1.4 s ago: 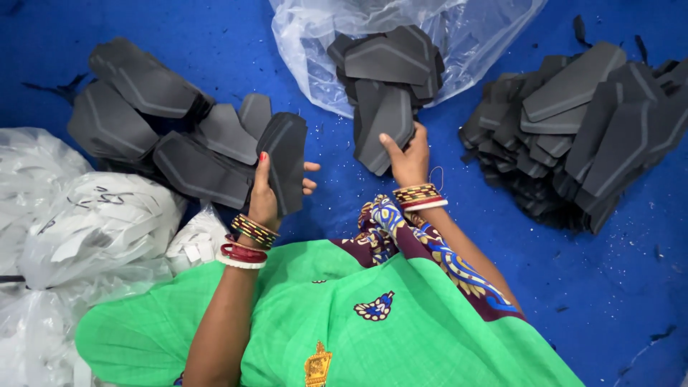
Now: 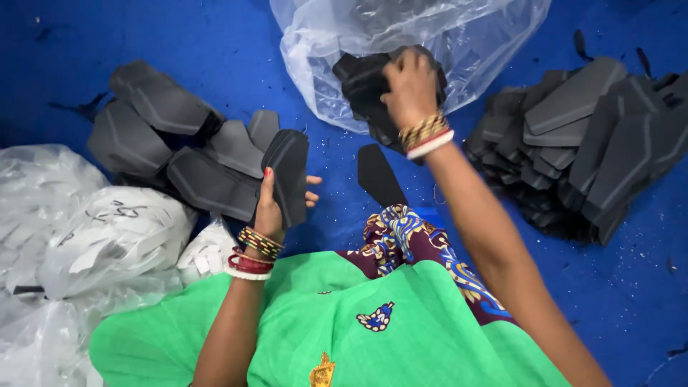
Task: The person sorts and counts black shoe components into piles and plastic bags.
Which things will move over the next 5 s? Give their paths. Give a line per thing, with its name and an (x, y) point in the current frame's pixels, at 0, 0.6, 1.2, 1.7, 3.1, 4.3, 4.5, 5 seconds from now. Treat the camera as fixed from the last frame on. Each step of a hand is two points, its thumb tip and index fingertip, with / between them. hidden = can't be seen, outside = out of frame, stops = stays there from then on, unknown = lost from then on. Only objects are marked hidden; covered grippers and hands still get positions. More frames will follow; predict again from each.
stack of black shoe panels: (288, 175) (290, 181) (297, 166) (285, 155) (278, 160) stops
black shoe panel: (380, 176) (380, 176) (380, 176) (365, 163) hidden hidden hidden hidden
bunch of black shoe panels: (385, 86) (392, 114) (400, 113) (402, 90) (402, 90) hidden hidden hidden
black and gray shoe panel: hidden hidden hidden hidden hidden (392, 86) (385, 88) (403, 122)
left hand: (266, 168)/(307, 168) (267, 173)/(314, 184) (273, 156)/(320, 164) (286, 154)/(307, 163) (265, 156)/(300, 168) stops
right hand: (380, 102)/(385, 76) (408, 85)/(429, 56) (418, 103)/(436, 84) (380, 173)/(373, 155) (442, 138)/(460, 103) (384, 96)/(405, 60) (385, 132)/(405, 91) (420, 129)/(425, 123)

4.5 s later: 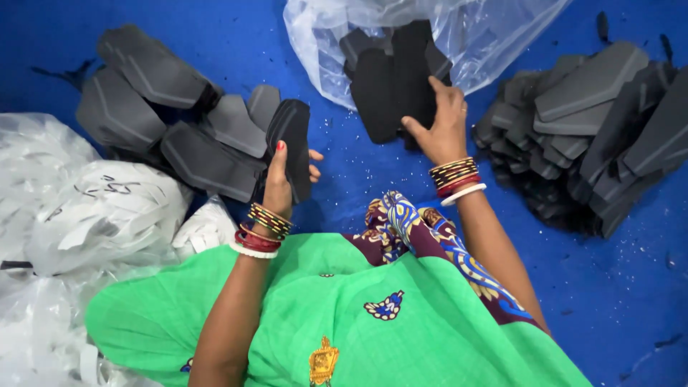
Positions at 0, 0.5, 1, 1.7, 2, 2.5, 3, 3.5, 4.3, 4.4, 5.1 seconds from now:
black and gray shoe panel: (414, 73) (429, 111) (414, 136) (407, 159) (407, 159) hidden hidden hidden hidden hidden hidden
black and gray shoe panel: hidden hidden hidden (419, 111) (431, 139) (497, 144) (677, 139) (677, 139) hidden hidden hidden
black and gray shoe panel: hidden hidden hidden hidden (414, 65) (414, 65) (419, 69) (433, 124) outside hidden hidden
right hand: (407, 121)/(433, 77) (444, 120)/(449, 112) (428, 142)/(439, 127) (410, 152)/(404, 147) (443, 132)/(454, 122) (515, 133)/(539, 124) (416, 95)/(450, 59) (454, 142)/(449, 134) (667, 116)/outside (617, 108)/(644, 90) (391, 126)/(402, 90)

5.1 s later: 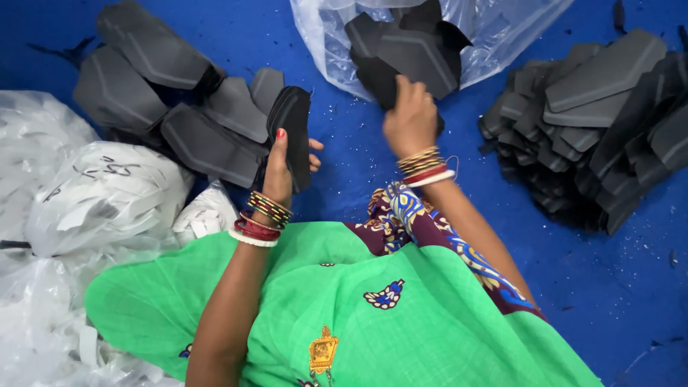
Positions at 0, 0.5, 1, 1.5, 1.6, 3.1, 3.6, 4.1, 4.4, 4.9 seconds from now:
black shoe panel: (385, 86) (394, 138) (651, 98) hidden hidden hidden hidden hidden hidden hidden
gray striped shoe panel: (419, 59) (419, 59) (419, 59) (427, 58) (508, 74) hidden hidden hidden hidden hidden
black and gray shoe panel: hidden hidden hidden hidden hidden (415, 125) (415, 125) (415, 125) (408, 116) (408, 104)
left hand: (277, 128)/(318, 147) (283, 129)/(321, 147) (277, 129)/(317, 147) (273, 132)/(316, 148) (275, 131)/(316, 146) (279, 139)/(313, 144) (279, 142)/(314, 160) (281, 137)/(316, 151) stops
right hand: (394, 115)/(405, 78) (394, 146)/(395, 130) (620, 132)/(657, 115) (445, 76)/(463, 67) (508, 88)/(527, 80) unknown

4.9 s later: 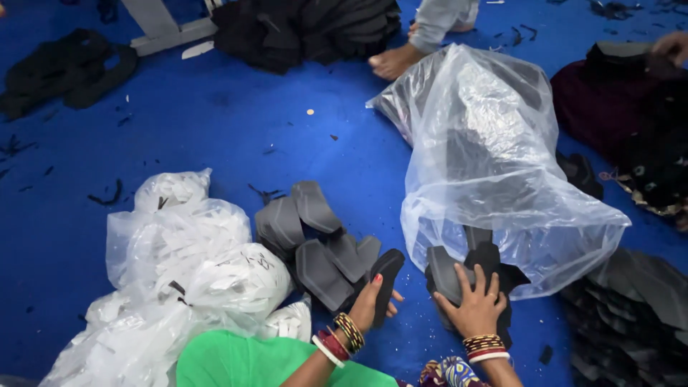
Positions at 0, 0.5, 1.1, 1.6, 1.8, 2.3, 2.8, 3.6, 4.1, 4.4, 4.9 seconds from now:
stack of black shoe panels: (384, 283) (380, 282) (378, 272) (385, 271) (377, 267) stops
black and gray shoe panel: (486, 282) (487, 306) (486, 302) (473, 290) (569, 324) outside outside outside outside hidden hidden
gray striped shoe panel: hidden hidden hidden hidden hidden hidden hidden (474, 263) (472, 280) (477, 279) (428, 281)
left hand: (377, 274)/(397, 297) (370, 272)/(395, 289) (367, 261)/(394, 285) (376, 262)/(402, 283) (371, 260)/(400, 278) (370, 260)/(397, 269) stops
right hand: (437, 296)/(457, 264) (469, 314)/(501, 294) (502, 300)/(502, 291) (484, 283)/(492, 278) (587, 303)/(589, 297) (548, 300)/(554, 300) (478, 293)/(486, 287) (445, 276)/(446, 269) (487, 292)/(489, 283) (494, 287)/(502, 272) (436, 296)/(445, 278)

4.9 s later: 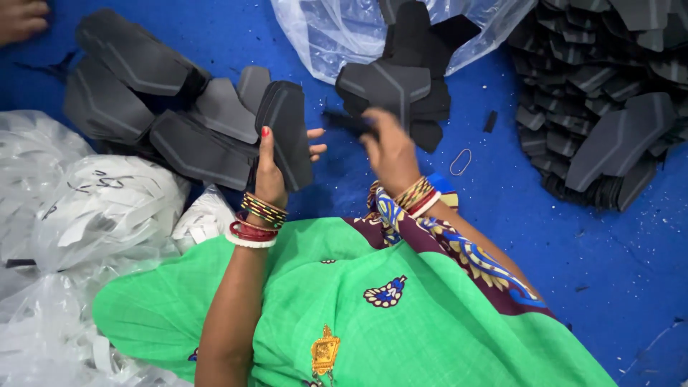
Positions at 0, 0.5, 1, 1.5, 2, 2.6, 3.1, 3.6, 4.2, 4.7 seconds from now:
gray striped shoe panel: (385, 86) (404, 96) (403, 92) (636, 123) (609, 145) (609, 145) hidden hidden hidden hidden
black and gray shoe panel: hidden hidden hidden (395, 74) (395, 73) (364, 75) (586, 135) stops
black and gray shoe panel: hidden hidden hidden hidden hidden hidden (403, 97) (400, 90) (409, 82) (532, 84)
right hand: (364, 138)/(369, 113) (401, 104)/(420, 88) (395, 97)/(409, 91) (652, 129)/outside (415, 105)/(410, 52) (386, 85)/(381, 72) (449, 129)/(462, 82) (384, 115)/(415, 91) (406, 103)/(429, 67) (528, 109)/(565, 91)

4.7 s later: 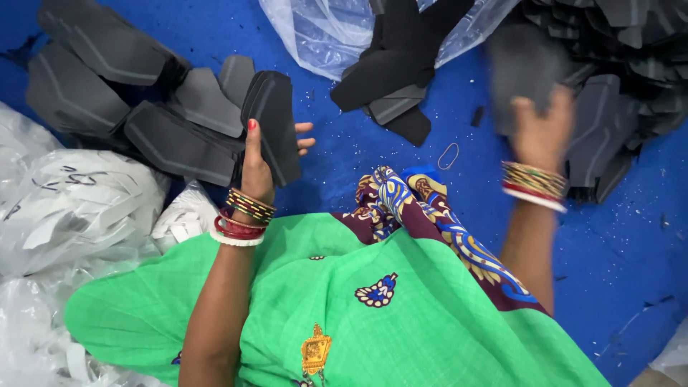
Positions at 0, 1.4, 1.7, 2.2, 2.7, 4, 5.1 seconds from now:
stack of black shoe panels: (272, 127) (274, 131) (281, 134) (275, 131) (280, 139) (282, 125) (272, 132)
black and gray shoe panel: (523, 77) (603, 141) hidden hidden hidden hidden hidden
dark gray shoe panel: hidden (425, 100) (528, 121) (524, 124) stops
black shoe panel: hidden (440, 24) (440, 24) (512, 82) hidden hidden hidden
black and gray shoe panel: hidden hidden hidden (411, 44) (416, 45) (605, 125) (578, 114)
left hand: (248, 120)/(298, 118) (251, 122)/(303, 124) (258, 124)/(306, 124) (250, 122)/(300, 119) (259, 129)/(307, 127) (276, 123)/(311, 130) (249, 127)/(299, 126)
right hand: (519, 102)/(556, 84) (471, 101)/(463, 94) (599, 114)/(598, 89) (543, 56)/(584, 23) (414, 71)/(441, 30) (560, 98)/(589, 69) (407, 70)/(435, 33)

